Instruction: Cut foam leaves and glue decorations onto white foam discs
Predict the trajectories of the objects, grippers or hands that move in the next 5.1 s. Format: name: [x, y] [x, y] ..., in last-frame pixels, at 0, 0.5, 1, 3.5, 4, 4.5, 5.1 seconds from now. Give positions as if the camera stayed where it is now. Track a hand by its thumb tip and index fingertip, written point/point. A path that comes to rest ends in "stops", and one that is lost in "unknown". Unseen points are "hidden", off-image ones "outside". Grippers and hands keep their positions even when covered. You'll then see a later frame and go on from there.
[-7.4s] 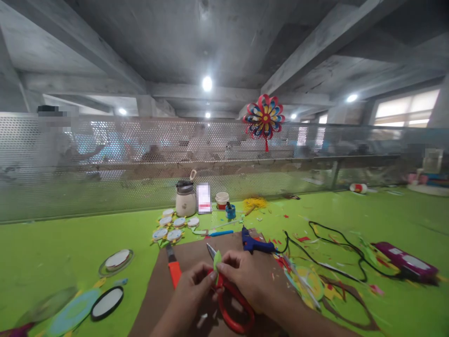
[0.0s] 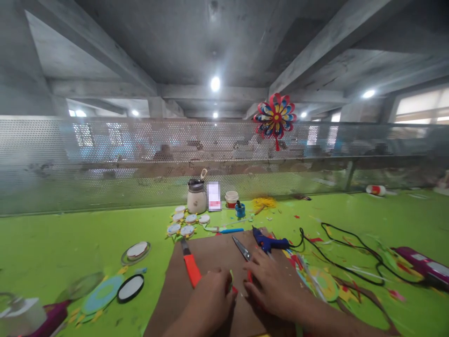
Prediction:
blue and black marker: [239, 207] [239, 207] [239, 207] [240, 203] [241, 201] [248, 193] [251, 208]
right hand: [249, 282]/[246, 278] [243, 283]/[239, 285] [243, 280]/[240, 283] [237, 204]/[237, 201] [238, 198]/[239, 195] [248, 186]/[249, 185] [257, 195]/[260, 204]

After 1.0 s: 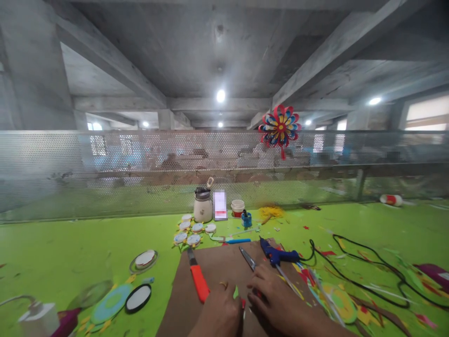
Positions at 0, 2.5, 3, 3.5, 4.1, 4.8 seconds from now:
blue and black marker: [246, 215] [247, 212] [248, 210] [256, 201] [259, 217] [260, 255]
right hand: [253, 293]/[249, 296] [243, 212]/[244, 209] [244, 206]/[246, 203] [255, 194]/[256, 193] [264, 203]/[268, 213] [266, 248]/[265, 251]

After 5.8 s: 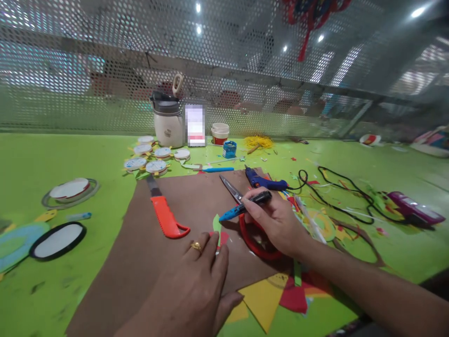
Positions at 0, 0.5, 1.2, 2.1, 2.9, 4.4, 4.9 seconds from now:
right hand: [246, 201]/[246, 208] [244, 204]/[244, 209] [243, 204]/[243, 209] [242, 217]/[239, 215] [245, 213]/[242, 210] [248, 214]/[244, 212] [248, 215]/[243, 213]

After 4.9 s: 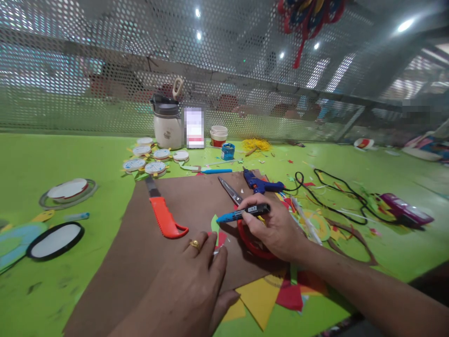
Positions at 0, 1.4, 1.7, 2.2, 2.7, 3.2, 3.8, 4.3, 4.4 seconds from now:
right hand: [246, 215]/[241, 213] [245, 214]/[241, 214] [248, 207]/[246, 207] [242, 215]/[237, 213] [241, 217]/[236, 215] [247, 207]/[241, 206] [240, 208]/[239, 207] [235, 205]/[237, 209] [235, 205]/[237, 209]

